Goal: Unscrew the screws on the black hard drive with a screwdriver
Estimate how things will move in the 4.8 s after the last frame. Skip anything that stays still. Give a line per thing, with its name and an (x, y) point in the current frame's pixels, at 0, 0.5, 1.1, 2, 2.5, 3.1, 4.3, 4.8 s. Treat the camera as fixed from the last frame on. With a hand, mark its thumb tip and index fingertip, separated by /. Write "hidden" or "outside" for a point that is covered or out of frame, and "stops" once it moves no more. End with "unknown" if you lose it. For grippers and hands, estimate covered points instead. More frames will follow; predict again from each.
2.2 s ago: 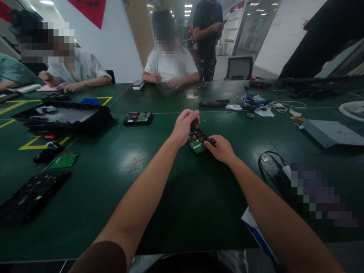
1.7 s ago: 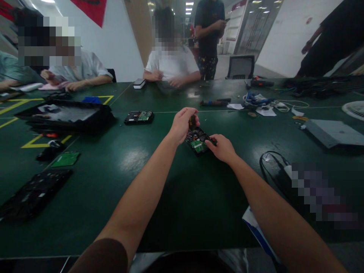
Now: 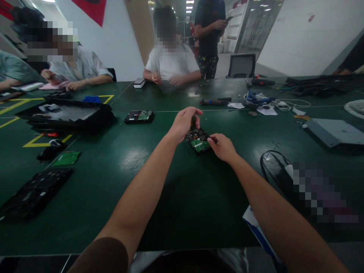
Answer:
left hand: (198, 104)/(201, 114) (203, 102)/(199, 116) (205, 108)/(206, 114) (201, 110)/(206, 109) (203, 113)/(206, 109) (205, 113)/(201, 111) (204, 107)/(199, 114) (208, 111)/(205, 114)

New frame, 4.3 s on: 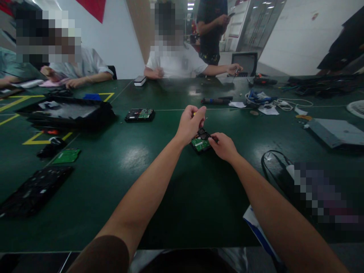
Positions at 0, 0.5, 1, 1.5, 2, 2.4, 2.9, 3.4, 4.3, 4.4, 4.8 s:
left hand: (205, 106)/(200, 113) (209, 110)/(205, 113) (204, 108)/(202, 117) (202, 107)/(203, 117) (206, 107)/(202, 115) (202, 109)/(201, 114) (202, 112)/(205, 108) (202, 116)/(200, 107) (198, 117)/(202, 109) (197, 118)/(203, 108) (201, 121)/(205, 117)

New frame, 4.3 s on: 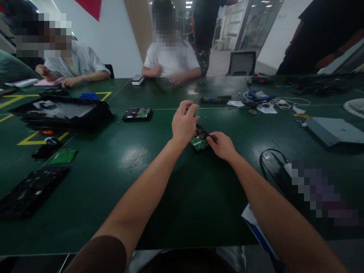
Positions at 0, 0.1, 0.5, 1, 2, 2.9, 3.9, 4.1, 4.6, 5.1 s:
left hand: (196, 116)/(200, 107) (195, 117)/(201, 107) (199, 120)/(204, 116) (200, 118)/(202, 114) (201, 103)/(193, 112) (202, 105)/(196, 111) (196, 106)/(193, 112) (197, 107)/(196, 111) (194, 108)/(199, 114) (191, 106)/(196, 111)

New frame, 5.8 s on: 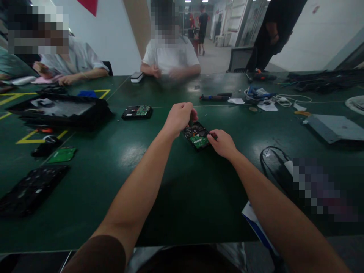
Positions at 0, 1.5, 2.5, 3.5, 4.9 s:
left hand: (192, 106)/(197, 113) (201, 101)/(198, 114) (198, 105)/(200, 116) (203, 102)/(201, 116) (195, 106)/(199, 111)

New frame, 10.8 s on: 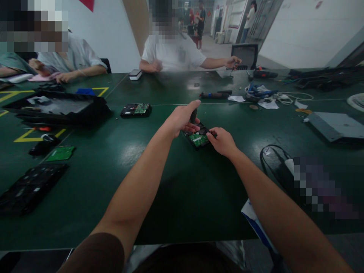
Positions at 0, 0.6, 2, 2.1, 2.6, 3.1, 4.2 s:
left hand: (202, 100)/(199, 113) (198, 102)/(198, 111) (198, 102)/(197, 113) (197, 102)/(195, 111) (200, 102)/(199, 117) (194, 101)/(195, 113) (197, 104)/(193, 114)

